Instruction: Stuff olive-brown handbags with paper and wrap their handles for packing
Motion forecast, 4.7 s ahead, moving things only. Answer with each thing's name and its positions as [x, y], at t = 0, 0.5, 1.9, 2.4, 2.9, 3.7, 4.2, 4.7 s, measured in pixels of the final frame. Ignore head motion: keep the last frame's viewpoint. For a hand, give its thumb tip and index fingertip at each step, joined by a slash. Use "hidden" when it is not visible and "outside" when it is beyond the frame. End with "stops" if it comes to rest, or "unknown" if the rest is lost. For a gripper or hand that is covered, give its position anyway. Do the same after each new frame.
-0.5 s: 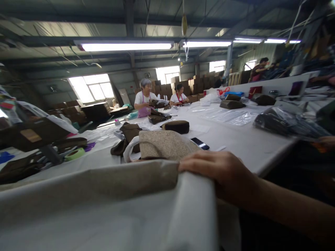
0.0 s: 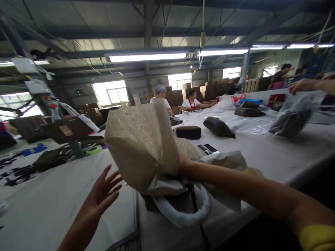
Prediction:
olive-brown handbag with white-wrapped handles: [170, 199] [170, 199] [157, 202] [162, 198] [159, 195] [160, 194] [161, 199] [156, 197]
sheet of grey-beige stuffing paper: [152, 166] [152, 151] [159, 191] [149, 191] [161, 204] [158, 190] [157, 176] [156, 164]
left hand: [122, 186]/[114, 166] [149, 167]/[142, 146] [138, 207]/[148, 201] [137, 189]/[136, 180] [134, 156]/[138, 152] [160, 229]/[160, 220] [178, 235]/[173, 229] [145, 202]/[151, 209]

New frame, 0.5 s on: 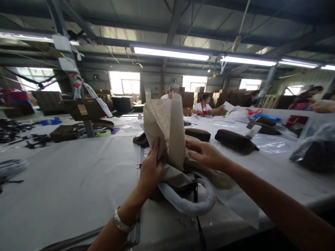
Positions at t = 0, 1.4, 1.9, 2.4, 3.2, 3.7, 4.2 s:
olive-brown handbag with white-wrapped handles: [175, 192] [163, 191] [167, 189] [165, 185] [165, 185] [165, 189] [162, 186]
sheet of grey-beige stuffing paper: [167, 143] [171, 180] [159, 178] [166, 193] [167, 180] [168, 167] [169, 156]
left hand: [162, 157]/[158, 137] [153, 189]/[162, 186] [150, 174]/[149, 166] [152, 143]/[154, 141] [174, 212]/[171, 205] [188, 222]/[179, 217] [158, 186]/[161, 194]
right hand: [185, 151]/[179, 135] [179, 194]/[180, 198] [163, 188]/[163, 192] [170, 195]/[164, 195] [171, 203]/[176, 203] unknown

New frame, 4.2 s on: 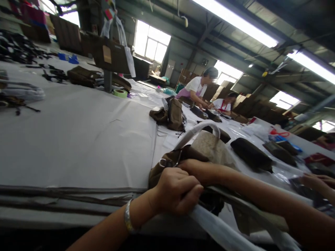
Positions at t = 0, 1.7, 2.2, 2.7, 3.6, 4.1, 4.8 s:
olive-brown handbag with white-wrapped handles: [183, 178] [221, 188] [220, 190] [218, 193] [207, 199] [208, 197] [206, 192]
right hand: [179, 183]/[178, 180] [225, 198]/[224, 196] [220, 202]/[219, 198] [231, 200]/[233, 197] [257, 197]/[240, 189] [252, 193]/[237, 187] [256, 189]/[253, 180]

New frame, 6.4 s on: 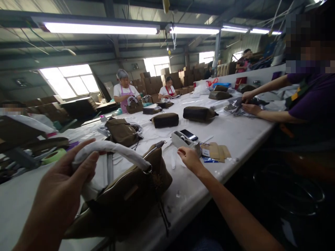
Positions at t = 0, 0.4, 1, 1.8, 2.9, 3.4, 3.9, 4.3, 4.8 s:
olive-brown handbag with white-wrapped handles: [126, 202] [134, 191] [133, 198] [131, 204] [129, 203] [127, 213] [121, 223] [120, 228] [119, 228]
white serrated plastic tie strip: [174, 158] [173, 156] [171, 153] [152, 197] [131, 195] [143, 188] [134, 189] [136, 186] [117, 175]
left hand: [98, 153]/[94, 142] [116, 159]/[113, 146] [123, 162]/[118, 147] [142, 177]/[140, 163] [138, 167]/[132, 168] [126, 167]/[125, 152] [98, 165]/[120, 166] [114, 162]/[120, 156] [111, 156]/[115, 153]
right hand: [177, 152]/[176, 153] [166, 151]/[168, 150] [171, 150]/[173, 151] [144, 183]/[147, 189] [137, 184]/[136, 181] [131, 169]/[132, 172] [117, 173]/[120, 177] [118, 172]/[122, 180] [117, 167]/[116, 159]

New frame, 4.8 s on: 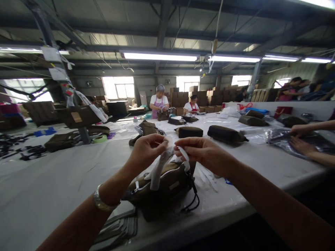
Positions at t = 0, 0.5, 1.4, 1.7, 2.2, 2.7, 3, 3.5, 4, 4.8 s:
olive-brown handbag with white-wrapped handles: [163, 192] [163, 192] [163, 192] [166, 188] [166, 185] [158, 192] [158, 183] [160, 181] [161, 178] [165, 178]
white serrated plastic tie strip: [181, 152] [172, 147] [170, 146] [179, 162] [168, 169] [159, 176] [164, 169] [176, 173] [183, 166] [177, 165]
left hand: [170, 143]/[168, 143] [170, 140]/[168, 137] [172, 138]/[167, 129] [165, 141]/[166, 137] [169, 148]/[166, 141] [151, 183]/[163, 185] [160, 194]/[167, 187] [170, 205]/[176, 196] [184, 193]/[190, 186] [186, 196]/[187, 203]
right hand: [182, 148]/[176, 145] [171, 144]/[170, 150] [175, 149]/[172, 149] [184, 164]/[176, 160] [205, 174]/[202, 172] [205, 187]/[201, 183] [207, 188]/[203, 186] [208, 185]/[205, 181] [205, 184]/[201, 179] [198, 198]/[194, 187]

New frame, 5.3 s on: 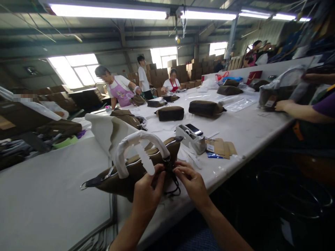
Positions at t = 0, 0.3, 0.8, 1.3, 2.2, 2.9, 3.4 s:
white serrated plastic tie strip: [146, 159] [146, 163] stops
right hand: [177, 170]/[174, 170] [175, 177]/[172, 177] [183, 170]/[179, 170] [190, 167]/[187, 167] [185, 170]/[182, 171] stops

